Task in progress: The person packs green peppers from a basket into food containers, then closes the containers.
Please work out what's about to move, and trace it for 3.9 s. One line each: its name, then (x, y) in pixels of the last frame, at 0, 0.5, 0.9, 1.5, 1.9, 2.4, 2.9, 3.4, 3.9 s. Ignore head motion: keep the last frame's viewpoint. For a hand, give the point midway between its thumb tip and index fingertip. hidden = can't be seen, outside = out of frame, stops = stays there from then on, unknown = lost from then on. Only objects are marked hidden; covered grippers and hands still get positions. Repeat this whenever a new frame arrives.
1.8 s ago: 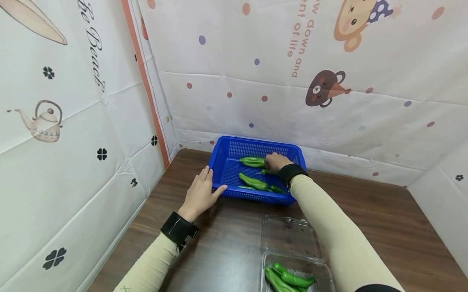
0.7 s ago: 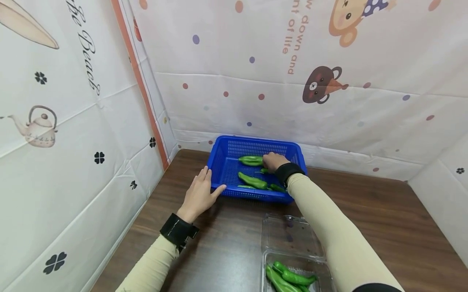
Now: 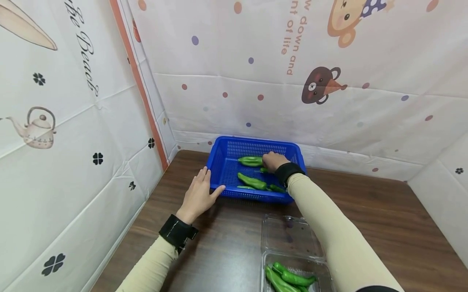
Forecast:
slim green pepper: (267, 170) (267, 163) (267, 160) (270, 165) (273, 168) (278, 178) (282, 187) (289, 199) (295, 212)
left hand: (217, 179) (220, 177) (228, 177) (237, 180) (243, 187) (249, 194) (252, 201) (258, 212) (265, 224)
right hand: (271, 167) (270, 164) (267, 161) (269, 167) (272, 173) (278, 183) (283, 192) (290, 205) (296, 217)

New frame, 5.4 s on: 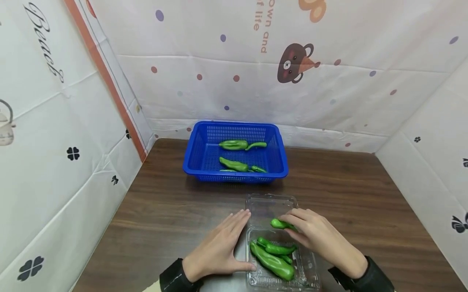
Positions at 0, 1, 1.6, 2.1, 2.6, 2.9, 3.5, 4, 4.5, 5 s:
slim green pepper: (283, 225) (274, 240) (274, 240) (273, 240) (273, 240) (274, 240) (274, 240) (274, 240) (275, 241) (284, 246)
right hand: (284, 229) (278, 245) (280, 248) (279, 249) (279, 249) (279, 249) (280, 249) (281, 250) (282, 250) (279, 231)

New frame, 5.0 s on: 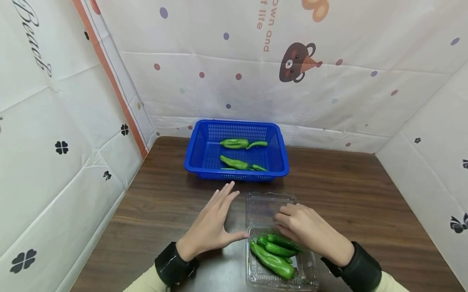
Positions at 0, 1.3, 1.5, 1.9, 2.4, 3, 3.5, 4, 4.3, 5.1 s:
left hand: (245, 216) (218, 176) unknown
right hand: (280, 229) (256, 155) (254, 153) (251, 151) (247, 148) (244, 145) (240, 144) (234, 143) stops

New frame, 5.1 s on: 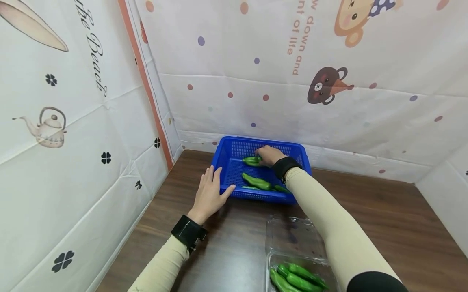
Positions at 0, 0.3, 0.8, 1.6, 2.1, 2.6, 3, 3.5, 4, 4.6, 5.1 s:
large green pepper: (254, 161) (254, 161) (254, 161) (253, 162) (251, 159) (248, 152) (249, 154) (255, 161) (268, 167) (283, 182) (290, 198)
right hand: (258, 161) (258, 161) (259, 161) (260, 163) (257, 162) (254, 156) (253, 157) (257, 163) (266, 169) (282, 183) (290, 201)

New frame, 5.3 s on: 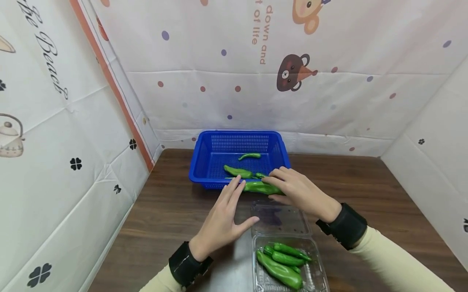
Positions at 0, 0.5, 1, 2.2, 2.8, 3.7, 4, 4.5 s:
large green pepper: (263, 188) (272, 205) (282, 220) (287, 244) (284, 246) (280, 244) stops
left hand: (253, 201) (261, 215) (264, 225) (266, 241) (269, 259) (265, 261) stops
right hand: (269, 193) (277, 210) (286, 226) (291, 250) (287, 254) (286, 250) (282, 251) (282, 251)

